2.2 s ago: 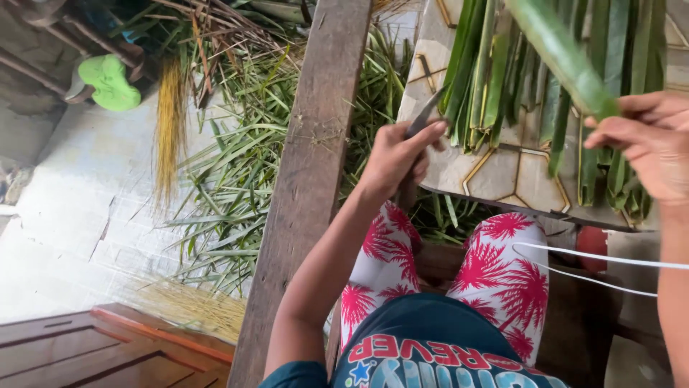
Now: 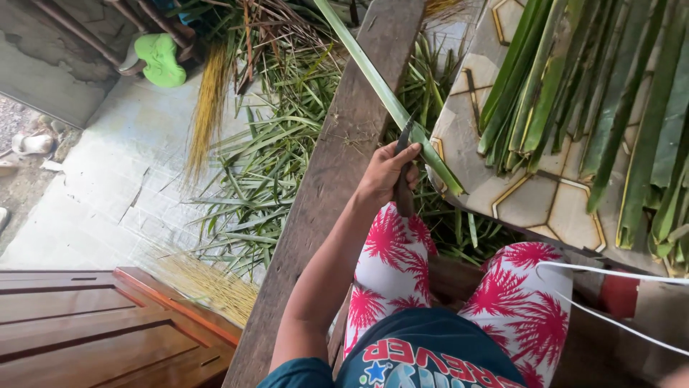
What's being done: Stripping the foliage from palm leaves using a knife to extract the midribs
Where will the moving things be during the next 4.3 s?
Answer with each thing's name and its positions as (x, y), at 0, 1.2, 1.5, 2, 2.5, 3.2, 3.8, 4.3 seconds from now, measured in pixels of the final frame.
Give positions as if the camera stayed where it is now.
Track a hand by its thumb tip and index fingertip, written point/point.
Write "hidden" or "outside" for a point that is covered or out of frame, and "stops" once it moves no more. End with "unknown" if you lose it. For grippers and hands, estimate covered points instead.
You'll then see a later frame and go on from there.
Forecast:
knife with dark wooden handle: (403, 162) (402, 166) (402, 164) (399, 163) (407, 176) (405, 178) (399, 173) (397, 169)
long green palm leaf: (377, 81) (392, 92) (391, 94) (389, 84) (394, 65) (375, 81) (380, 90) (386, 102)
left hand: (418, 146)/(415, 152) (420, 153)/(417, 159) (418, 151)/(416, 156) (409, 139)/(420, 141) (417, 157)/(426, 158) (417, 161)/(429, 151) (407, 153)/(413, 146) (405, 150)/(413, 141)
right hand: (585, 271)/(585, 218) (432, 185)/(431, 197) (434, 177)/(433, 193) (452, 166)/(451, 180) (455, 138)/(454, 148) (432, 160)/(441, 159) (427, 183)/(440, 186) (424, 206)/(444, 187)

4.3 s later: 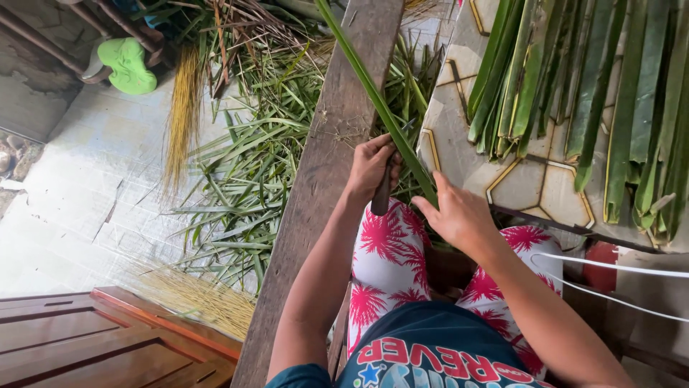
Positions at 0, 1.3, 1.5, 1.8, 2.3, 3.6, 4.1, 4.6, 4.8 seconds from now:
knife with dark wooden handle: (389, 164) (393, 172) (392, 170) (388, 166) (379, 162) (374, 158) (368, 135) (344, 114) (365, 145)
long green palm leaf: (375, 97) (367, 76) (369, 77) (365, 74) (373, 92) (403, 151) (421, 174) (424, 210) (458, 214)
left hand: (396, 145)/(403, 135) (406, 155)/(412, 145) (405, 154)/(410, 144) (400, 149)/(405, 139) (387, 140)/(391, 132) (379, 134)/(384, 121) (376, 112)/(379, 100) (348, 95)/(351, 83) (372, 125)/(378, 125)
right hand: (418, 199)/(436, 179) (421, 166)/(424, 160) (421, 164)/(423, 162) (416, 161)/(420, 163) (425, 188)/(427, 190) (491, 294)/(487, 280) (511, 321)/(506, 301) (512, 330)/(506, 338) (499, 297)/(491, 306)

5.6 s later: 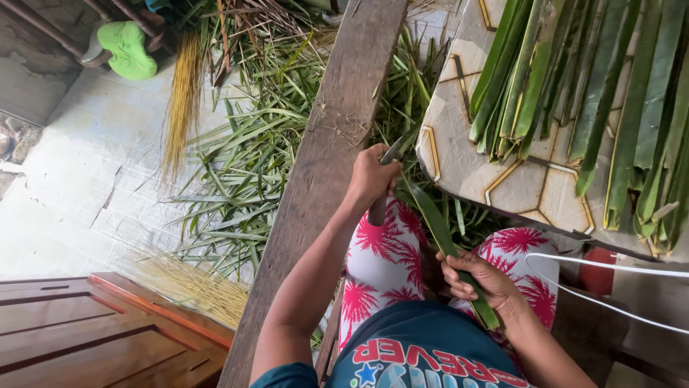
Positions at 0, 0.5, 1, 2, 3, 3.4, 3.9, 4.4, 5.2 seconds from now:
knife with dark wooden handle: (384, 172) (379, 170) (379, 162) (363, 152) (363, 163) (359, 158) (369, 175) (361, 169) (335, 158)
thin yellow palm midrib: hidden (421, 239) (423, 225) (405, 151) (412, 194) (438, 199) (429, 201) (426, 217) (427, 236)
left hand: (399, 168)/(400, 162) (391, 164)/(395, 157) (393, 154)/(394, 149) (365, 125)/(371, 113) (371, 129)/(378, 132) (362, 132)/(368, 125) (385, 147)/(391, 135) (374, 141)/(379, 129) (342, 131)/(348, 117)
right hand: (447, 256)/(446, 261) (443, 200)/(443, 213) (432, 212)/(424, 213) (440, 227)/(433, 222) (446, 249)/(444, 233) (446, 212)/(438, 206) (436, 214)/(426, 212) (434, 223)/(421, 220) (450, 268)/(435, 268)

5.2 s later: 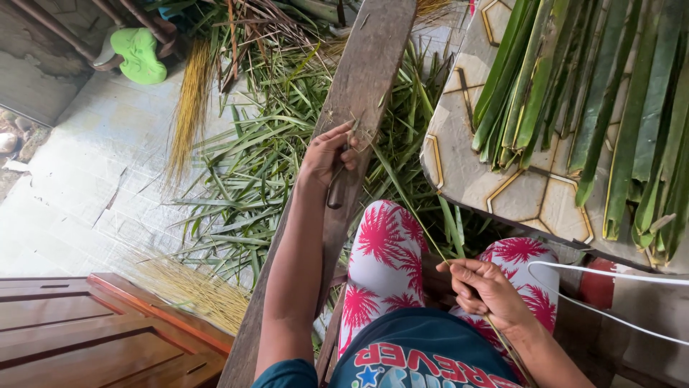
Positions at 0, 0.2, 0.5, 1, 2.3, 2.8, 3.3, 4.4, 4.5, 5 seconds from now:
knife with dark wooden handle: (341, 162) (334, 158) (338, 163) (367, 176) (330, 161) (330, 145) (318, 140) (412, 190) (406, 184) (396, 183)
thin yellow palm midrib: (431, 239) (434, 245) (442, 235) (429, 199) (426, 227) (423, 225) (443, 223) (450, 197) (447, 196) (436, 183)
left hand: (349, 135)/(355, 122) (336, 129)/(342, 115) (350, 134)/(355, 121) (384, 151)/(390, 139) (340, 133)/(345, 120) (332, 126)/(335, 101) (320, 135)/(323, 129) (425, 172)/(435, 166) (419, 166)/(427, 159) (414, 166)/(423, 159)
right hand: (453, 271)/(438, 272) (458, 279)/(443, 278) (453, 257)/(440, 251) (441, 227)/(435, 218) (459, 282)/(455, 263) (460, 277)/(455, 264) (470, 272)/(463, 261) (460, 228)/(452, 220) (462, 233)/(454, 224) (463, 239)/(460, 225)

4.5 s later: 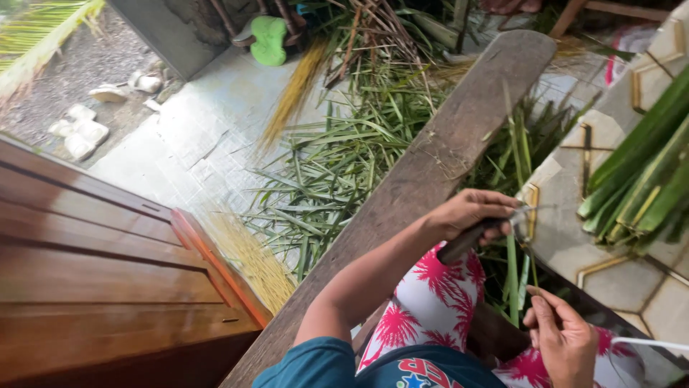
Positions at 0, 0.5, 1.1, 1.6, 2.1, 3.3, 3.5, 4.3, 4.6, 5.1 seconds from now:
knife with dark wooden handle: (490, 226) (480, 223) (477, 221) (467, 209) (441, 186) (464, 212) (471, 221) (469, 215) (447, 196) (467, 216)
thin yellow palm midrib: (532, 253) (523, 236) (518, 216) (515, 230) (495, 251) (523, 242) (523, 246) (510, 237) (500, 252) (513, 240)
left hand: (511, 213)/(522, 209) (505, 212)/(518, 208) (502, 212)/(514, 207) (492, 198)/(500, 193) (456, 164)/(466, 155) (487, 193)/(502, 187) (497, 208)/(512, 204) (494, 202)/(501, 200) (469, 175)/(478, 171) (489, 202)/(501, 198)
right hand: (538, 298)/(531, 286) (535, 304)/(537, 289) (530, 286)/(535, 271) (523, 297)/(527, 281) (517, 326)/(521, 307) (532, 303)/(528, 285) (528, 291)/(519, 277) (517, 291)/(507, 277) (512, 305)/(500, 291) (524, 304)/(517, 287)

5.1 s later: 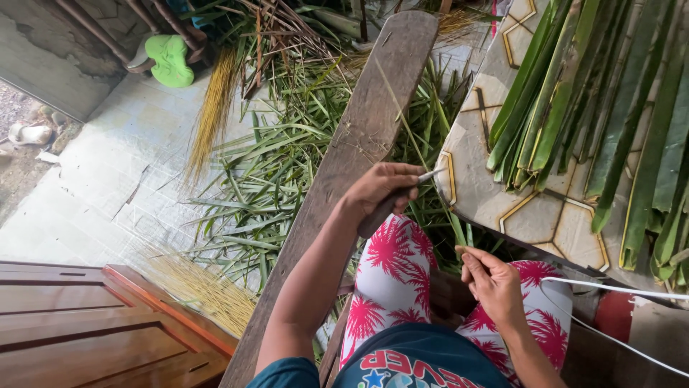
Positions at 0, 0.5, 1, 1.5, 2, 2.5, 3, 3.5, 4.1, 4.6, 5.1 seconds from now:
knife with dark wooden handle: (397, 196) (389, 189) (361, 172) (386, 186) (337, 158) (395, 198) (374, 184) (397, 201) (381, 190) (351, 169) (395, 200)
thin yellow palm midrib: (444, 207) (440, 214) (446, 221) (443, 211) (444, 238) (441, 195) (424, 194) (422, 156) (414, 166) (411, 192) (423, 166)
left hand: (413, 178)/(423, 172) (406, 171)/(412, 165) (369, 144)/(376, 131) (402, 167)/(411, 161) (335, 129)/(339, 113) (412, 180)/(424, 171) (393, 159)/(399, 150) (417, 183)/(425, 173) (397, 167)/(404, 159) (362, 145)/(369, 130) (414, 181)/(423, 172)
right hand: (465, 263)/(457, 249) (463, 270)/(456, 253) (473, 280)/(469, 264) (470, 265)/(469, 247) (481, 295)/(471, 280) (462, 252)/(451, 244) (459, 264)/(450, 258) (455, 240)/(452, 231) (450, 254)/(447, 242) (457, 270)/(454, 254) (457, 248)/(451, 240)

